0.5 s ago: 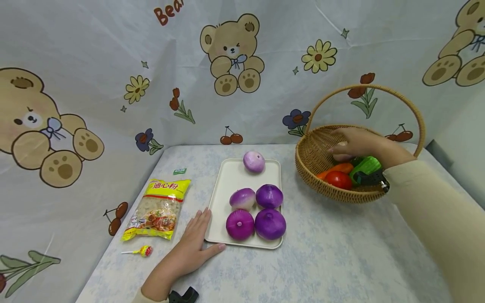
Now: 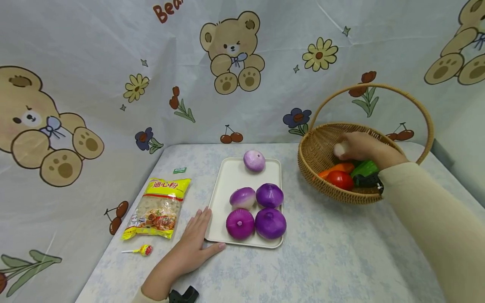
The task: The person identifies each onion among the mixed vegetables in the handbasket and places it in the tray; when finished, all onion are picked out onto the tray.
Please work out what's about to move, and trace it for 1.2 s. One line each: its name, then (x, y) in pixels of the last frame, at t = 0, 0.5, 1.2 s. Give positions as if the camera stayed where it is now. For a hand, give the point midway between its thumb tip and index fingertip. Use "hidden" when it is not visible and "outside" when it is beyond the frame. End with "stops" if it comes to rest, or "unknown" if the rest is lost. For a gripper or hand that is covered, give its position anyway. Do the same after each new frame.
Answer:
pale white-purple onion: (344, 149) (331, 141) (256, 166)
right hand: (343, 149) (329, 143) (255, 169)

